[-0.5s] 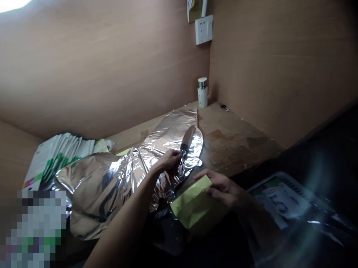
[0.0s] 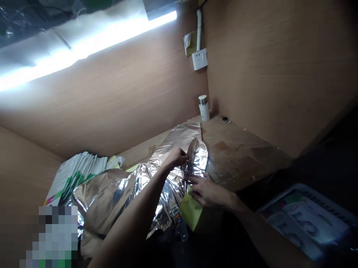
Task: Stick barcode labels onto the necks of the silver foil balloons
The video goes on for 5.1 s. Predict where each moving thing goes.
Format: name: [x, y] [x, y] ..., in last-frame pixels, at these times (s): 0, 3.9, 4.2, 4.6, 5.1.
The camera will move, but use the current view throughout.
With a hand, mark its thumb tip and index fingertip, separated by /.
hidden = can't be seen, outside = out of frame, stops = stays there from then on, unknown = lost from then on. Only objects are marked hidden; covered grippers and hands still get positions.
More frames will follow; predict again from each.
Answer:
silver foil balloons: [143, 186] hidden [166, 168] [149, 175] [154, 167]
yellow label sheet: [195, 210] [119, 226] [123, 221] [123, 216] [124, 210]
left hand: [191, 154]/[189, 157] [97, 210]/[94, 207] [113, 221]/[106, 220] [113, 222]/[107, 222] [110, 201]/[104, 196]

